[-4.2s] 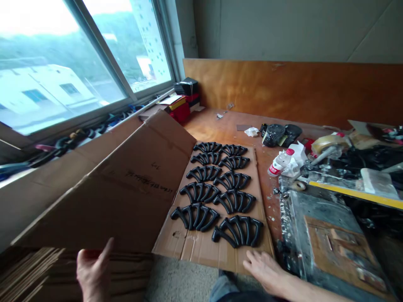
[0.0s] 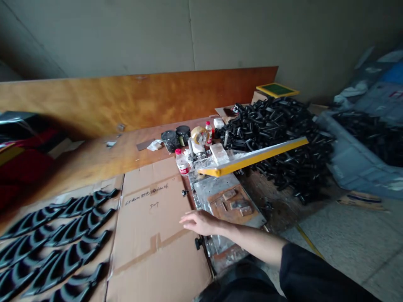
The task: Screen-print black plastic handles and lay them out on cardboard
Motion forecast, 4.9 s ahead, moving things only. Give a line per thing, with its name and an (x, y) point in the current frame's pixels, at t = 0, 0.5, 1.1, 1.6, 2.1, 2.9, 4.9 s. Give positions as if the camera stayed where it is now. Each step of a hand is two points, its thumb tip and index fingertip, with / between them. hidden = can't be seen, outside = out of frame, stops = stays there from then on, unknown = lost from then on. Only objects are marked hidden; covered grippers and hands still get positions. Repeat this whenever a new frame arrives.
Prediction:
screen-printing frame with yellow edge: (246, 158) (246, 158) (246, 158) (246, 158) (246, 158) (253, 194) (255, 156)
black plastic handle: hidden hidden (269, 182) (265, 174) (242, 194) hidden (233, 212)
right hand: (186, 225)/(181, 222) (277, 179)/(282, 170) (268, 186)/(271, 177) (268, 178)/(261, 172) (245, 193)/(239, 189) unknown

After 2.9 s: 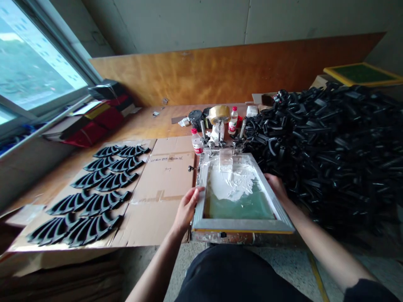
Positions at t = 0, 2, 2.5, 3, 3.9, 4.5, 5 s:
screen-printing frame with yellow edge: (236, 191) (242, 150) (242, 150) (242, 150) (234, 193) (230, 191) (231, 191)
ink-covered squeegee: (226, 159) (226, 159) (226, 159) (226, 159) (226, 159) (226, 199) (225, 177)
black plastic handle: hidden (214, 199) (195, 205) (177, 210) stops
left hand: (199, 191)/(203, 188) (218, 194)/(225, 203) unknown

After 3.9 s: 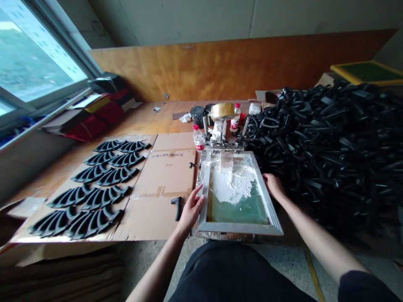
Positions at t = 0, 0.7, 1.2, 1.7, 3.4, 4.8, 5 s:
screen-printing frame with yellow edge: (236, 190) (232, 189) (233, 189) (250, 151) (236, 190) (244, 173) (250, 146)
ink-covered squeegee: (227, 161) (228, 197) (227, 175) (229, 134) stops
left hand: (204, 196)/(203, 188) (208, 200)/(205, 192) (208, 198)/(205, 189) (188, 150)/(203, 151) (201, 187)/(204, 183) (192, 166)/(201, 167) (192, 150)/(202, 148)
right hand: (258, 177)/(257, 176) (231, 196)/(230, 199) (223, 186)/(221, 177) (240, 179)/(243, 183) (261, 169)/(257, 165) (261, 151)/(257, 154) (242, 180)/(246, 180)

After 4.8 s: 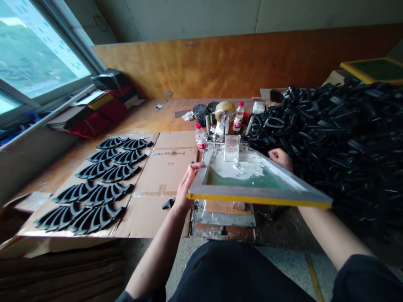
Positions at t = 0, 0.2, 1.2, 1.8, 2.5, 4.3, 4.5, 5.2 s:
screen-printing frame with yellow edge: (247, 174) (253, 147) (251, 150) (239, 191) (235, 190) (258, 147) (258, 147) (241, 185)
ink-covered squeegee: (232, 148) (232, 148) (232, 148) (232, 148) (232, 197) (230, 135) stops
black plastic handle: hidden (231, 190) (172, 213) (166, 214) stops
black plastic handle: hidden hidden (243, 182) hidden hidden (156, 221) (164, 219) (159, 218)
left hand: (193, 167)/(203, 168) (194, 151)/(204, 149) (177, 198)/(172, 206) (202, 190)/(205, 185) (208, 200)/(206, 192) (165, 216)/(167, 226) (172, 196)/(169, 206) (193, 174)/(205, 174)
right hand: (265, 153)/(260, 155) (245, 181)/(248, 182) (256, 189)/(246, 178) (264, 167)/(261, 162) (234, 198)/(232, 199) (269, 184)/(265, 177) (246, 183)/(238, 177) (246, 192)/(244, 195)

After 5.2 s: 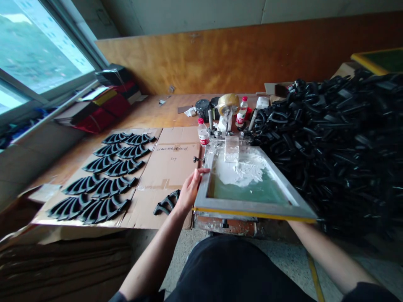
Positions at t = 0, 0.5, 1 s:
screen-printing frame with yellow edge: (244, 180) (237, 185) (237, 185)
ink-covered squeegee: (232, 148) (234, 166) (226, 188)
left hand: (196, 166)/(208, 167) (210, 195)/(207, 186) (211, 194)/(208, 188)
right hand: (248, 186)/(246, 189) (230, 172)/(229, 170) (234, 190)/(230, 191)

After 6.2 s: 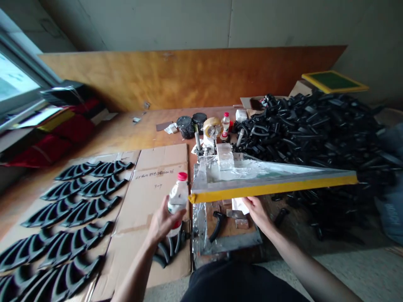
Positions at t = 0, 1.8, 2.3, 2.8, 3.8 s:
clear bottle with red cap and label: (178, 200) (176, 185) (185, 165) (191, 151) (191, 151)
white wiping cloth: (240, 204) (242, 209) (247, 212) (251, 214) hidden
black plastic handle: (217, 226) (217, 226) (217, 226) (217, 226) (211, 232)
left hand: (186, 216)/(181, 203) (184, 191)/(177, 183) unknown
right hand: (241, 197)/(241, 204) (246, 203)/(242, 205) (255, 209)/(251, 211) (255, 210)/(250, 209) (223, 230)/(214, 225)

